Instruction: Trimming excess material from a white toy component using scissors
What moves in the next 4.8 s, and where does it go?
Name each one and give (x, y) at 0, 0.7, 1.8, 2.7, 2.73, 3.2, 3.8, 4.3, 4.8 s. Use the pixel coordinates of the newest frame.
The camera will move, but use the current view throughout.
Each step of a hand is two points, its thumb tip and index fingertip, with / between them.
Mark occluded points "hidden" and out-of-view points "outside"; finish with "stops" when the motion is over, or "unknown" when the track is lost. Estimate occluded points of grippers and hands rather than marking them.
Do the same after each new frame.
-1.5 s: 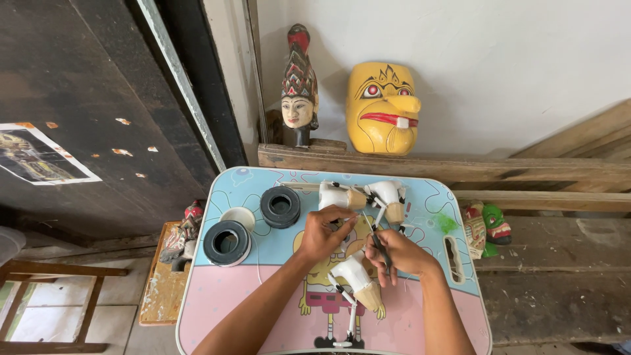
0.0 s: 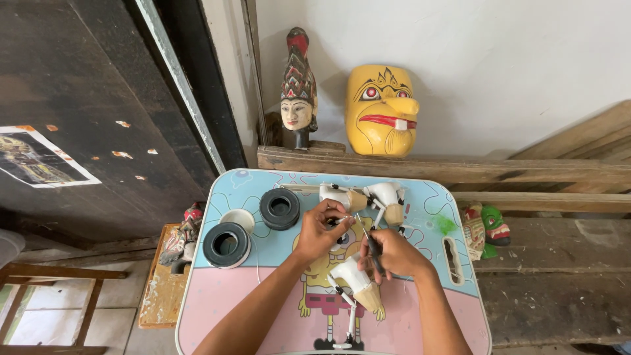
black-handled scissors: (372, 247) (373, 246) (384, 223) (373, 228) (374, 228) (376, 227) (381, 227) (379, 226) (376, 225)
left hand: (352, 222)/(345, 214) (355, 228)/(346, 217) (358, 227)/(348, 217) (357, 219)/(351, 212) (357, 219)/(351, 212) (355, 220)/(350, 212) (344, 207)/(345, 205) (352, 214)/(353, 211) (350, 213)/(353, 210)
right hand: (362, 266)/(363, 259) (362, 263)/(363, 261) (365, 219)/(371, 214) (357, 226)/(359, 220) (357, 226)/(360, 220) (358, 224)/(362, 219) (362, 222)/(364, 213) (359, 222)/(364, 213) (357, 223)/(360, 215)

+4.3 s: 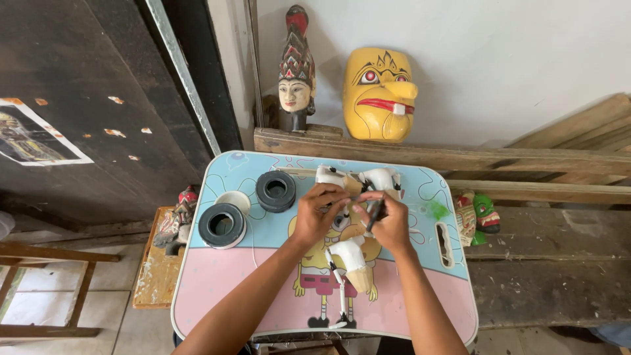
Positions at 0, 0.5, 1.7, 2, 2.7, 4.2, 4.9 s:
black-handled scissors: (375, 211) (372, 210) (373, 208) (373, 209) (372, 211) (371, 227) (352, 239)
white wooden puppet torso with jointed arms: (352, 261) (352, 261) (352, 261) (352, 261) (352, 261) (350, 240) (355, 214)
right hand: (356, 207)/(361, 198) (353, 208)/(357, 200) (362, 207)/(363, 197) (364, 205)/(364, 194) (363, 207)/(363, 196) (349, 242)/(354, 217) (351, 249)/(353, 242)

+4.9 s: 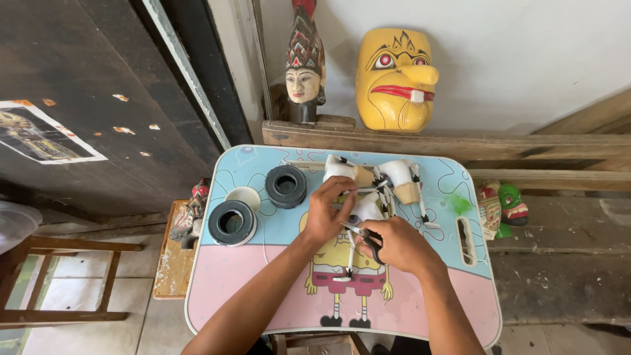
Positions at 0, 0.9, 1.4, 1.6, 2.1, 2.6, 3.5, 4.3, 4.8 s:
black-handled scissors: (365, 236) (398, 204) (398, 212) (393, 209) (388, 207) (399, 205) (397, 213) (406, 205) (404, 206)
white wooden puppet torso with jointed arms: (368, 211) (360, 226) (358, 225) (357, 225) (357, 225) (358, 227) stops
left hand: (354, 192)/(356, 189) (367, 215)/(359, 209) (361, 213)/(364, 201) (359, 214)/(365, 200) (359, 213)/(363, 194) (361, 209)/(363, 199) (359, 207)/(362, 198) (375, 216)/(376, 206) (376, 214)/(379, 205)
right hand: (364, 246)/(366, 239) (388, 205)/(390, 201) (391, 224)/(392, 215) (378, 217)/(382, 206) (366, 213)/(374, 203) (380, 208)/(383, 199) (385, 227)/(385, 217) (379, 211)/(386, 205) (379, 212)/(385, 205)

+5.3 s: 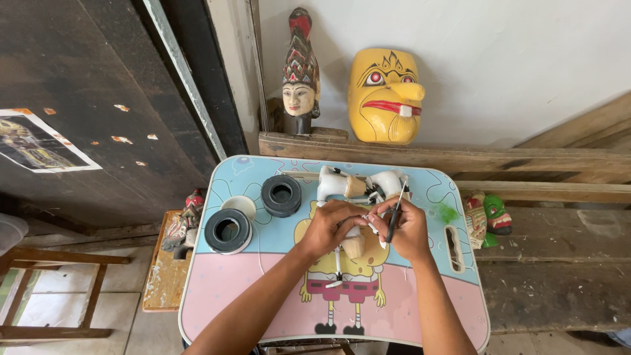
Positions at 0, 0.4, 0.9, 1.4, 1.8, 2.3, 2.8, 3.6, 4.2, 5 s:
black-handled scissors: (395, 214) (397, 213) (389, 226) (398, 226) (387, 244) stops
left hand: (369, 222)/(373, 215) (365, 219)/(368, 214) (364, 215)/(365, 209) stops
right hand: (372, 219)/(377, 214) (374, 218)/(380, 212) (372, 233)/(374, 221) (374, 242)/(389, 237) (367, 266)/(377, 263) (383, 258)/(381, 264) (382, 253)/(381, 257) (376, 253)/(381, 256) (363, 257)/(378, 260) (379, 256)/(378, 257)

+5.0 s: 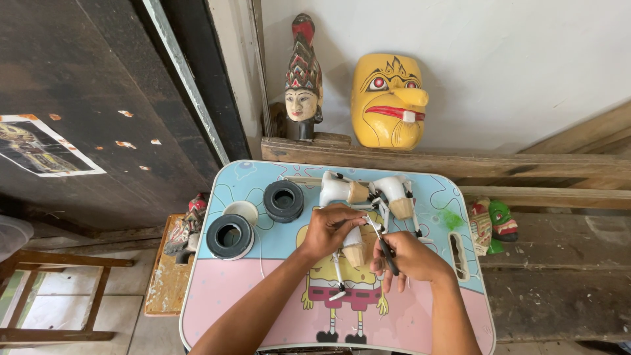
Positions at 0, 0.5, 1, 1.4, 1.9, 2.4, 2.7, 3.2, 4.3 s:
black-handled scissors: (385, 249) (387, 247) (385, 250) (413, 218) (393, 225) (390, 224) (405, 218) (392, 225) (431, 216)
right hand: (380, 263)/(379, 263) (382, 256)/(381, 259) (380, 266)/(382, 264) (388, 220)/(395, 214) (370, 232)/(374, 215) (371, 225)/(374, 213) (390, 216)/(390, 205) (368, 232)/(375, 212) (413, 209)/(421, 194)

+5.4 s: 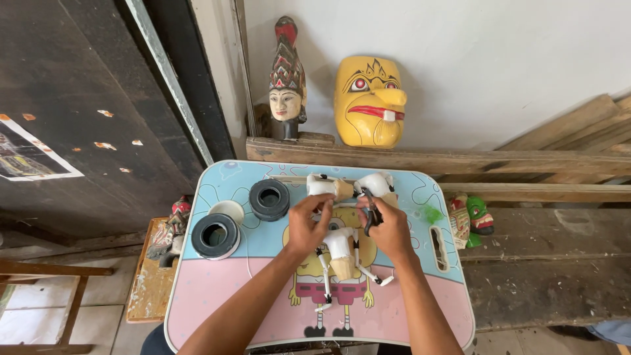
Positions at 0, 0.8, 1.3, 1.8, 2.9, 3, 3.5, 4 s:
black-handled scissors: (371, 211) (363, 215) (368, 211) (366, 213) (370, 219) (368, 220) (369, 218) (383, 206)
left hand: (330, 201)/(336, 197) (333, 202)/(336, 198) (340, 209)/(339, 202) (345, 211)/(342, 204) stops

